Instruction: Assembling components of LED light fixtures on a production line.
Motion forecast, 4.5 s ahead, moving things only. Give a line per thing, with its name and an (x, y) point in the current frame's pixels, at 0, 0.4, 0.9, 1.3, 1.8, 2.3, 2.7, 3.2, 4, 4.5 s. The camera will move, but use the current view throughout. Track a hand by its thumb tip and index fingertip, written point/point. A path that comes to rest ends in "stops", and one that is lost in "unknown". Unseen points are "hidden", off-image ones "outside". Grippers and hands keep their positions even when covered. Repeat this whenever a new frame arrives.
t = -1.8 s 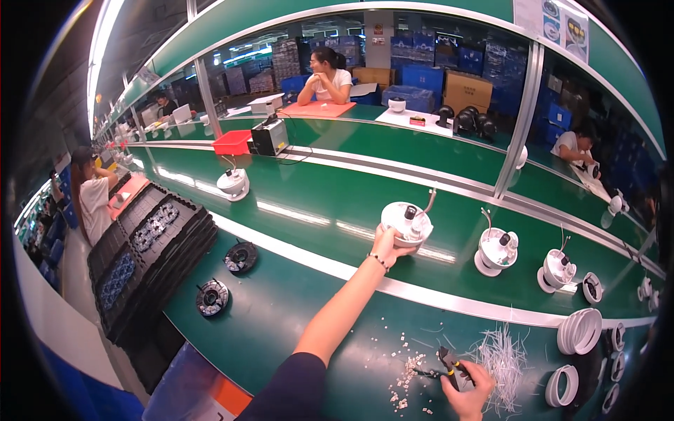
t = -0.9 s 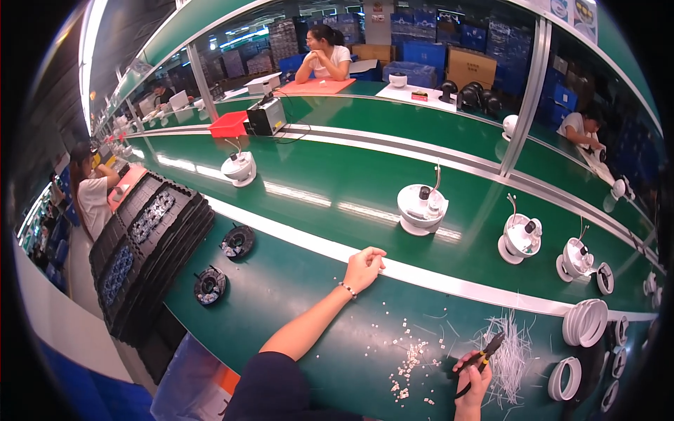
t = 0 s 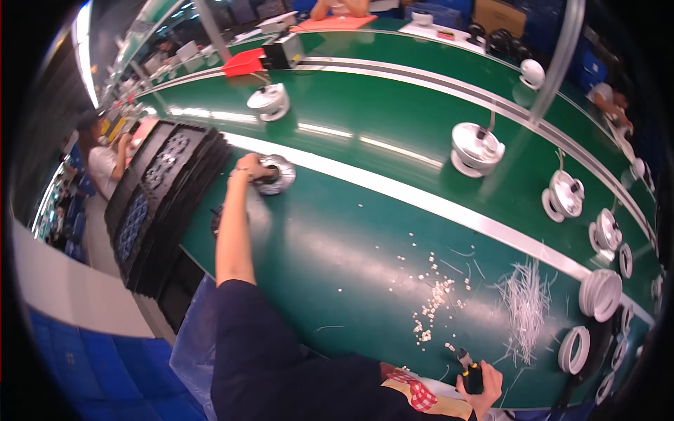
black LED disc with circuit board: (273, 175) (344, 164) (457, 173) (474, 195) (479, 198) (472, 191) (476, 201) (503, 229) (485, 264) (483, 261)
white plastic ring: (577, 349) (577, 349) (577, 349) (573, 350) (551, 353) (521, 355) (520, 362) (543, 265) (482, 265) (480, 262)
left hand: (272, 176)/(261, 162) (340, 164)/(330, 151) (431, 162)/(435, 146) (455, 190)/(454, 177) (469, 199)/(473, 176) (464, 191)/(462, 173) (466, 200)/(467, 183) (497, 245)/(496, 208) (471, 215)/(504, 235) (472, 231)/(502, 237)
right hand: (462, 381)/(484, 364) (467, 375)/(490, 360) (505, 366)/(523, 362) (566, 360)/(568, 361) (476, 366)/(498, 354) (489, 363)/(540, 339) (496, 378)/(544, 352) (521, 289)/(576, 250) (457, 296)/(517, 244) (457, 299)/(518, 235)

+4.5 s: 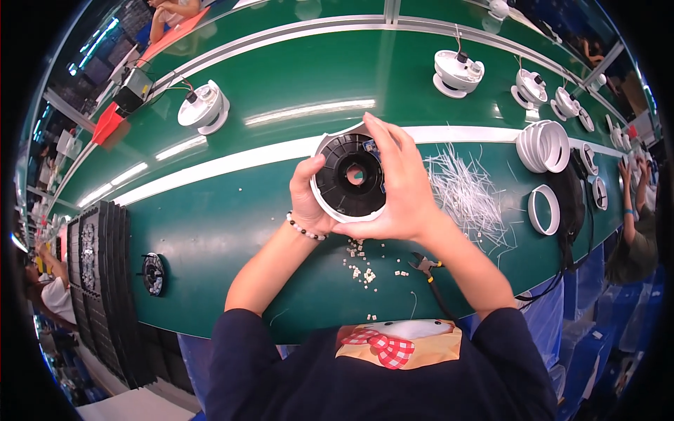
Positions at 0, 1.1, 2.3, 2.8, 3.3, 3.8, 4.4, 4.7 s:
black and yellow cutting pliers: (432, 273) (432, 273) (441, 273) (501, 221) (408, 154) (415, 150) (426, 234) (430, 235)
black LED disc with circuit board: (353, 174) (375, 229) (480, 53) stops
white plastic ring: (352, 176) (379, 223) (480, 55) stops
white dome housing with wires: (203, 107) (203, 107) (254, 88) (278, 84) (367, 137) (323, 144) (263, 21) (290, 65)
left hand: (311, 152)/(358, 137) (361, 168)/(386, 181) (272, 87)/(284, 87) (287, 114)/(273, 97) (318, 168)/(316, 130) (332, 174)/(319, 112) (300, 97)/(261, 66) (303, 87)/(306, 80)
right hand: (348, 228)/(364, 124) (425, 212)/(418, 199) (453, 295)/(450, 260) (500, 255)/(487, 214) (437, 185)/(392, 160) (421, 180)/(398, 158) (449, 264)/(410, 237) (453, 264)/(413, 236)

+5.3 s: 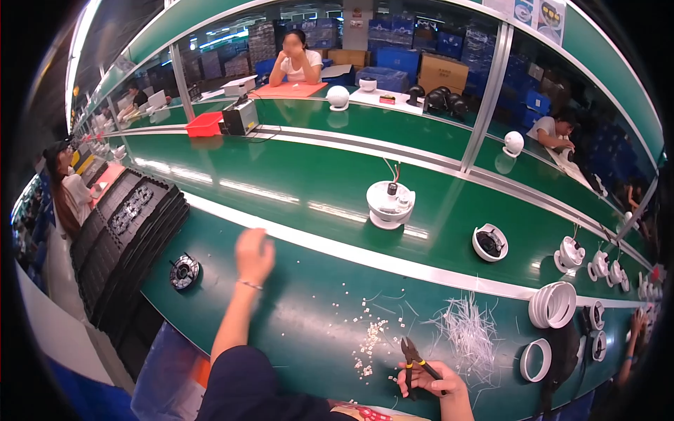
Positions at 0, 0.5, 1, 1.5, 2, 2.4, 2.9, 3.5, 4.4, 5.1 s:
black and yellow cutting pliers: (415, 366) (407, 366) (407, 367) (409, 365) (463, 359) (468, 364) (446, 374) (464, 382) (442, 380) (442, 380)
black LED disc with circuit board: (184, 273) (194, 262) (223, 259) (243, 274) (236, 259) (275, 263) (277, 267) (275, 264) (287, 273) (299, 273)
white plastic ring: (535, 360) (535, 360) (535, 360) (535, 360) (535, 360) (535, 360) (535, 360) (535, 360) (537, 358) (496, 361)
left hand: (266, 242)/(265, 232) (209, 263)/(193, 253) (235, 256)/(220, 253) (234, 271)/(220, 257) (225, 259)/(221, 251) (258, 260)/(263, 253) (261, 269)/(264, 259) (254, 260)/(261, 249) (269, 274)/(274, 263) (283, 269)/(287, 258)
right hand: (433, 385)/(401, 365) (427, 385)/(394, 366) (428, 387)/(396, 368) (428, 386)/(396, 367) (469, 388)/(450, 357) (469, 388)/(456, 360) (443, 391)/(437, 372) (444, 398)/(470, 381) (529, 367)/(543, 363) (466, 394)/(485, 382)

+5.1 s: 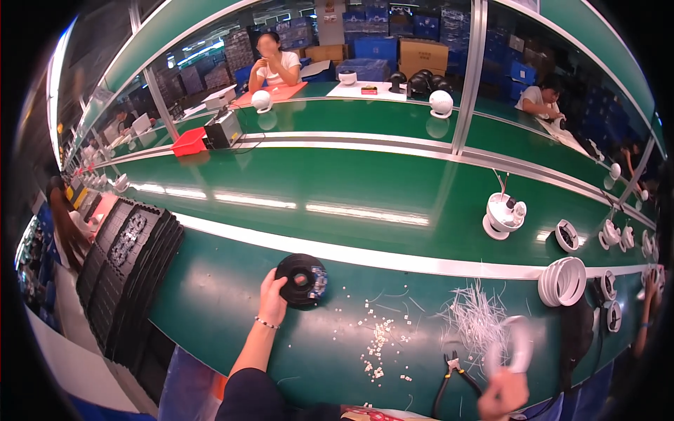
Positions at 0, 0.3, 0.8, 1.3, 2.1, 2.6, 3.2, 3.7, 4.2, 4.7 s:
black LED disc with circuit board: (301, 281) (325, 290) (320, 262) (357, 246) (383, 279) (376, 294) (375, 295) (366, 286) (367, 285) (357, 274)
white plastic ring: (510, 350) (427, 373) (421, 373) (414, 373) (390, 286) (370, 302) (373, 294) (366, 288) (366, 285) (355, 276)
left hand: (285, 278)/(288, 266) (309, 286)/(313, 275) (306, 265)/(306, 249) (344, 256)/(345, 229) (346, 281)/(384, 264) (347, 266)/(384, 264) (343, 270)/(384, 269) (340, 260)/(373, 258) (339, 260)/(371, 256) (312, 250)/(362, 242)
right hand: (482, 385)/(501, 371) (418, 394)/(422, 392) (409, 397)/(447, 344) (398, 397)/(440, 347) (364, 321)/(428, 254) (375, 332)/(379, 259) (358, 322)/(404, 264) (359, 330)/(392, 252) (357, 322)/(388, 253) (345, 306)/(384, 242)

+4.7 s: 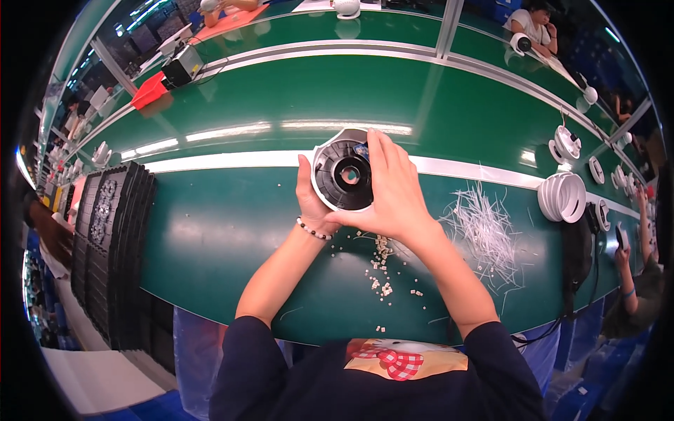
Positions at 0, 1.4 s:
black LED disc with circuit board: (349, 175) (403, 215)
white plastic ring: (349, 173) (407, 216)
left hand: (292, 153)/(350, 138) (377, 186)/(391, 203)
right hand: (340, 216)/(376, 134) (425, 243)/(415, 233)

